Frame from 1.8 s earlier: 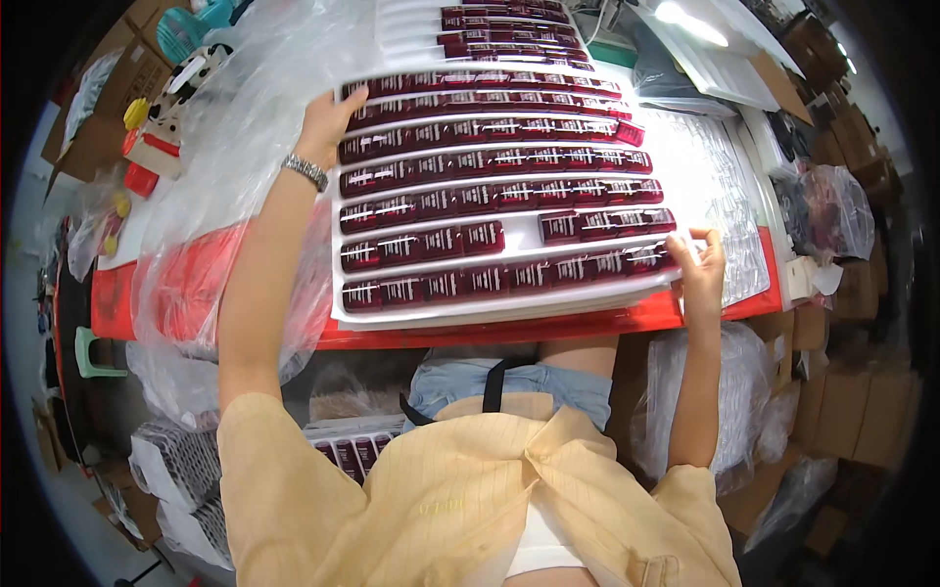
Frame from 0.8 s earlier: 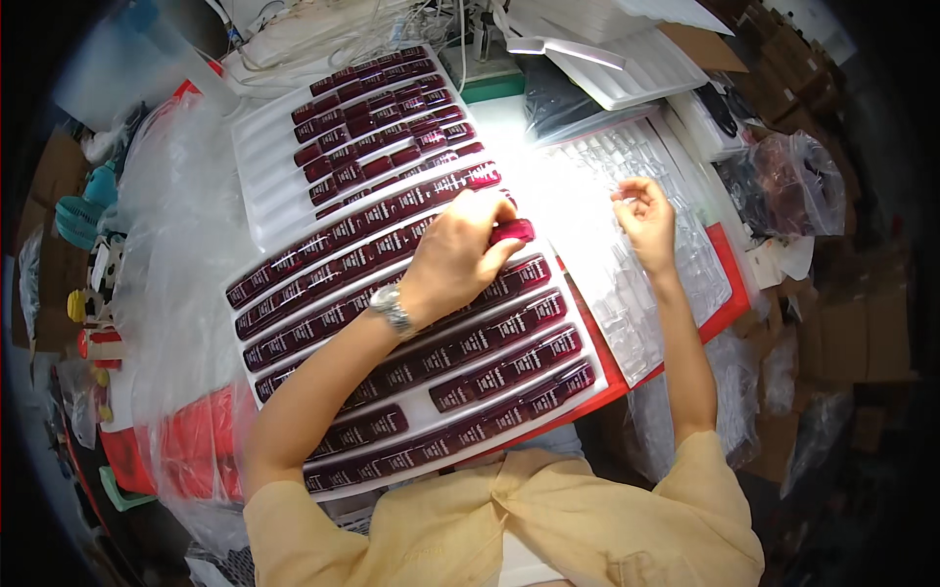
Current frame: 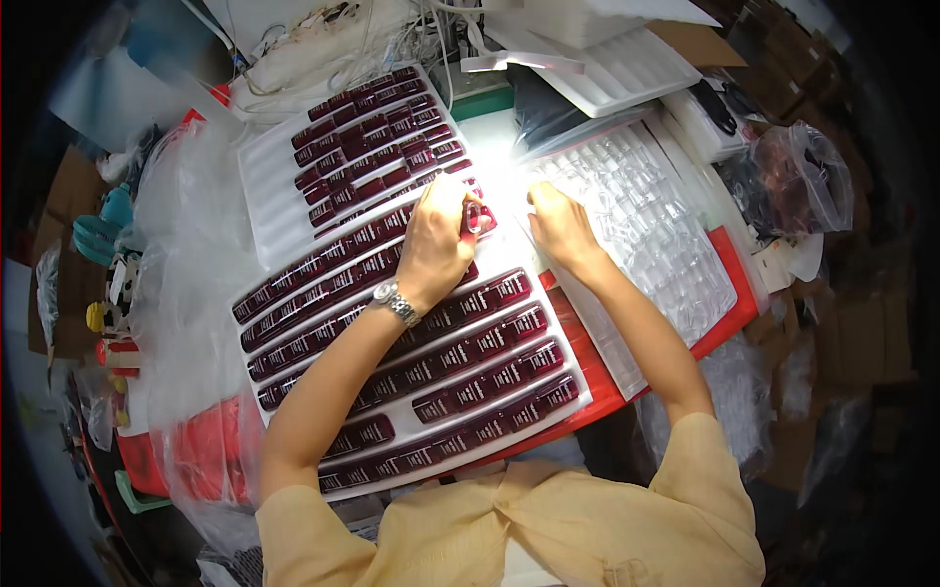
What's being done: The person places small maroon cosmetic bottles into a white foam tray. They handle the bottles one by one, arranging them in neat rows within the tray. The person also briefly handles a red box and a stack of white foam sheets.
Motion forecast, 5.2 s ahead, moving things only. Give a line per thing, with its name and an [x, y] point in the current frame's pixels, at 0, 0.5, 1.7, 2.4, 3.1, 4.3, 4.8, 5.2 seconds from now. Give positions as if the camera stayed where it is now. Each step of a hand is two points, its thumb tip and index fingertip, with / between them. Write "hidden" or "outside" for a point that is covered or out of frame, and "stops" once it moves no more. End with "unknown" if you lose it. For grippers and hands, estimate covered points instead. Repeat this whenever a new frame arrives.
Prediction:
maroon bottle: [470, 214] [471, 265] [266, 198] [289, 240] [304, 228] stops
maroon bottle: [482, 222] [493, 274] [289, 190] [299, 210] stops
maroon bottle: [465, 194] [465, 194] [317, 193] [296, 189] stops
maroon bottle: [513, 286] [513, 286] [513, 286] [513, 286] [513, 286] [495, 299] [484, 307] [449, 314]
maroon bottle: [530, 320] [530, 320] [530, 320] [530, 320] [530, 320] [534, 322] [527, 322] [487, 319]
left hand: [481, 228]/[477, 207] [522, 291]/[505, 241] [322, 209]/[307, 184] [304, 226]/[274, 195] [380, 189]/[352, 165] [526, 325]/[533, 296] [513, 309]/[510, 288] [513, 340]/[485, 278]
right hand: [532, 210]/[535, 195] [508, 244]/[515, 232] [585, 221]/[581, 220] [606, 227]/[603, 230] [618, 238]/[623, 230] [552, 245]/[558, 242] [535, 275]/[546, 272] [554, 283]/[542, 258]

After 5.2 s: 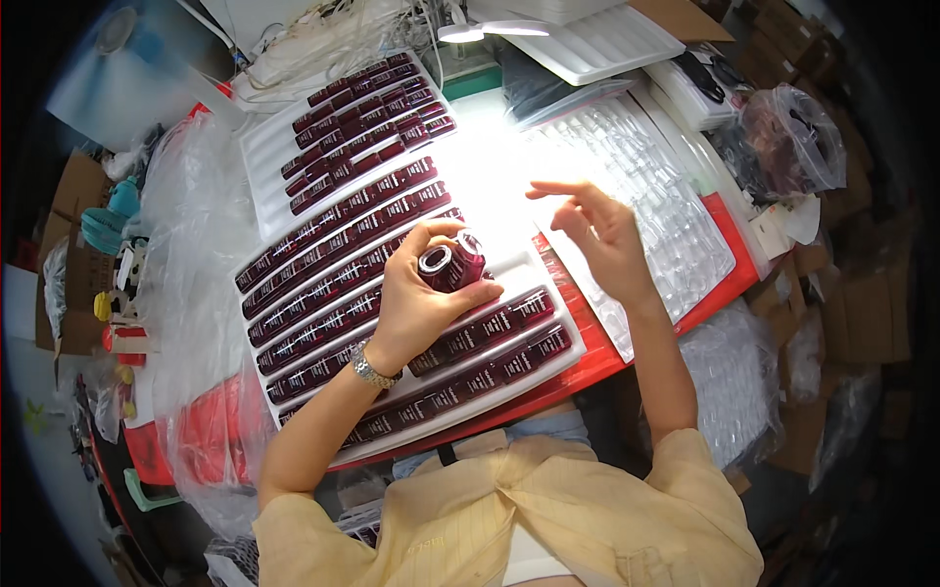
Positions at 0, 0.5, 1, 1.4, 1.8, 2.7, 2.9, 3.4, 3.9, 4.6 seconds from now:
maroon bottle: [436, 264] [441, 275] [445, 286] [371, 254] [367, 274] hidden hidden [282, 229] hidden hidden
maroon bottle: [467, 254] [466, 262] [465, 270] [362, 222] [340, 240] [261, 196] [264, 221] [273, 222] stops
maroon bottle: [538, 304] [545, 305] [502, 280] [419, 226] [404, 248] [290, 210] stops
maroon bottle: [554, 339] [554, 339] [554, 339] [554, 339] [554, 339] [554, 339] [554, 339] [554, 339] [554, 339] [547, 373]
left hand: [500, 288]/[470, 230] [542, 320]/[538, 288] [498, 293]/[490, 256] [426, 251]/[415, 220] [414, 278]/[401, 239] [300, 229]/[290, 211] [296, 251]/[288, 229] [285, 233]/[273, 213] [412, 222]/[399, 185] [558, 391]/[551, 335]
right hand: [535, 225]/[523, 205] [532, 171]/[529, 152] [530, 178]/[528, 158] [508, 146]/[512, 122] [437, 254]/[434, 227] [498, 199]/[494, 201] [504, 195]/[501, 198] [560, 193]/[556, 191] [629, 225]/[635, 218] [560, 365]/[563, 343]

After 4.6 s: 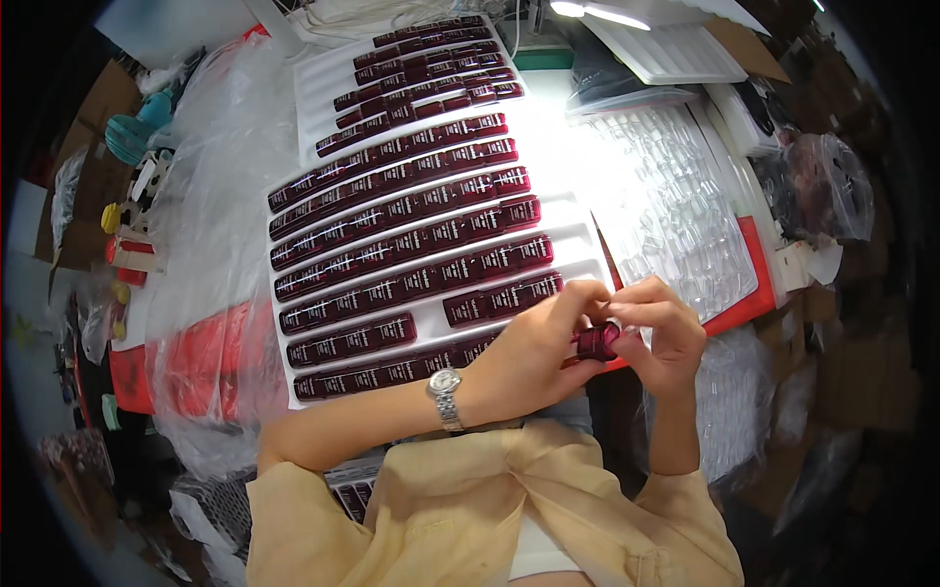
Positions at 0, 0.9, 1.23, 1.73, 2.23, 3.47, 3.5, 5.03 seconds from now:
maroon bottle: [595, 342] [559, 284] stops
maroon bottle: [564, 324] [564, 324] [562, 332] [567, 332] [583, 341] [586, 320] stops
maroon bottle: [533, 251] [533, 251] [533, 251] [533, 251] [533, 251] [538, 248] [536, 245] [556, 245]
left hand: [599, 363]/[607, 305] [552, 303]/[557, 267] [562, 352]/[561, 315] [567, 351]/[567, 315] [579, 365]/[581, 323] [525, 265]/[533, 229] [526, 264]/[531, 230] [524, 204]/[520, 174]
right hand: [610, 336]/[620, 312] [656, 253]/[659, 237] [650, 264]/[652, 242] [613, 238]/[617, 218] [583, 327]/[598, 280] [568, 244]/[569, 239] [567, 242]/[569, 236] [583, 181]/[582, 165]

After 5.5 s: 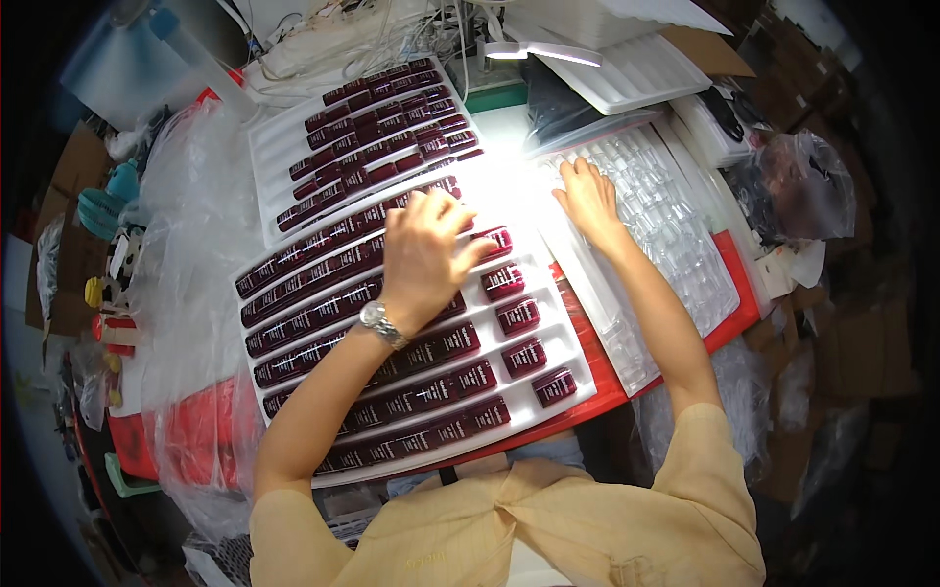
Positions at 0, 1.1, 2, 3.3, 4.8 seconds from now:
maroon bottle: [444, 188] hidden [471, 210] [459, 180] [459, 180]
maroon bottle: hidden hidden hidden [408, 199] [429, 198]
left hand: [481, 243]/[466, 215] [468, 218]/[452, 197] [458, 233]/[453, 200] [430, 207]/[419, 179] [420, 210]/[409, 197]
right hand: [558, 190]/[566, 173] [569, 200]/[577, 175] [535, 181]/[514, 164] [552, 183]/[554, 168] [562, 169]/[570, 159]

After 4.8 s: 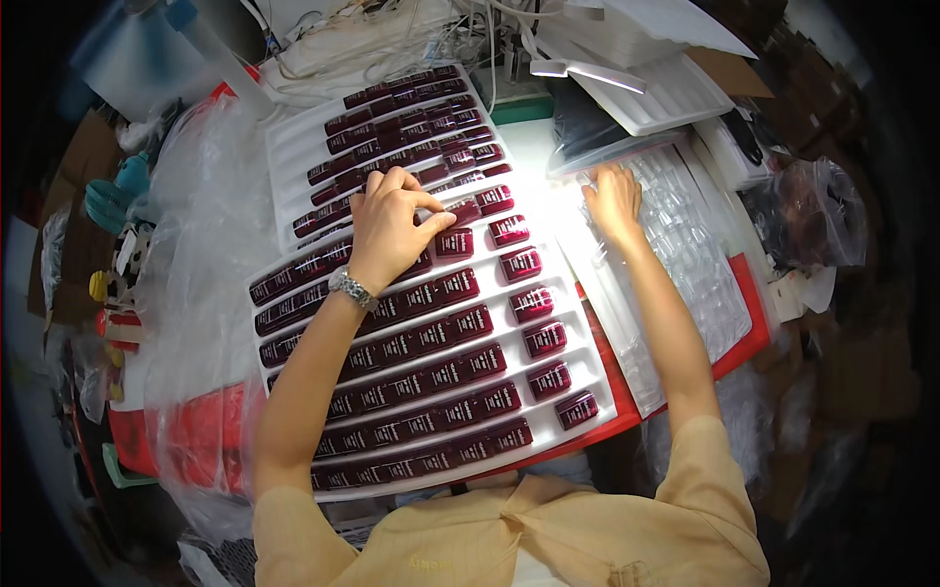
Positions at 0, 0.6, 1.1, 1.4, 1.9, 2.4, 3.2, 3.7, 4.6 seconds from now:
maroon bottle: [454, 244] [476, 247] [474, 239] stops
maroon bottle: [457, 285] [457, 285] [457, 285] [461, 281] [490, 284] [494, 272] stops
maroon bottle: hidden hidden hidden hidden hidden hidden [435, 290] [457, 285] [457, 285]
maroon bottle: hidden hidden hidden hidden hidden hidden [415, 256] [459, 250] [433, 251]
left hand: [449, 224]/[438, 209] [464, 266]/[462, 238] [462, 262]/[447, 235] [459, 299]/[450, 271] [487, 313]/[473, 283] [460, 301]/[453, 262] [450, 302]/[440, 273] [453, 276]/[443, 246] [403, 240]/[399, 211]
right hand: [588, 187]/[595, 178] [517, 239]/[505, 224] [596, 252]/[606, 242] [552, 235]/[559, 218] [507, 299]/[511, 259] [602, 209]/[601, 194] [525, 238]/[501, 228] [496, 205]/[476, 187] [596, 181]/[598, 175]

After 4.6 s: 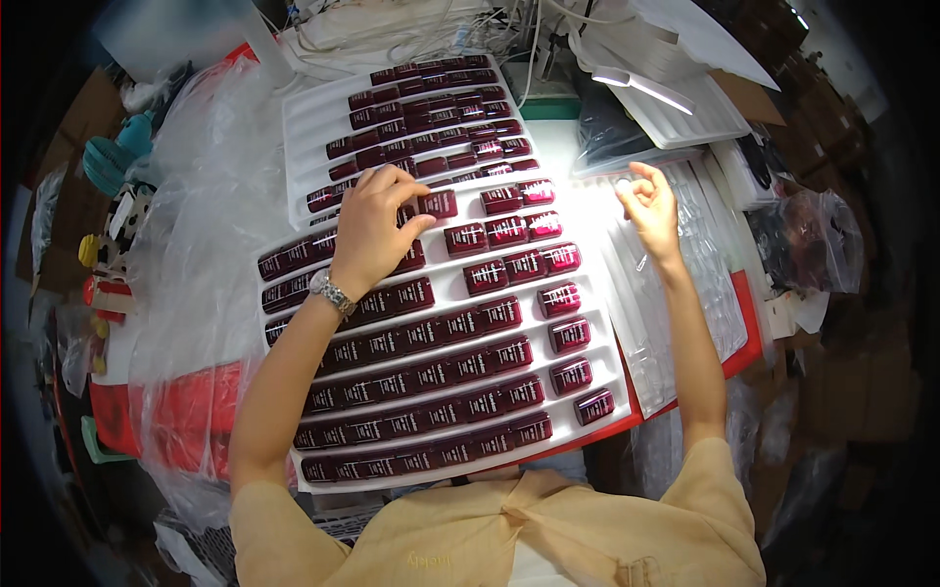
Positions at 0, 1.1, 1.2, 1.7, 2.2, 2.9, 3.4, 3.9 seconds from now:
maroon bottle: [436, 205] [461, 205] stops
maroon bottle: hidden [395, 221] [403, 219] [421, 210] stops
maroon bottle: [413, 293] [413, 293] [413, 293] [413, 293] [413, 293] [413, 293] [429, 291] [465, 332]
left hand: [428, 224]/[427, 194] [384, 234]/[381, 209] [391, 238]/[390, 210] [412, 230]/[410, 208] [417, 266]/[410, 239] [423, 260]/[416, 236] [436, 313]/[426, 280] [467, 355]/[462, 313]
right hand: [619, 186]/[621, 180] [573, 198]/[575, 197] [539, 214]/[541, 214] [624, 210]/[628, 195] [588, 195]/[597, 200] [632, 276]/[641, 256] [599, 215]/[583, 233] [482, 268]/[476, 259]

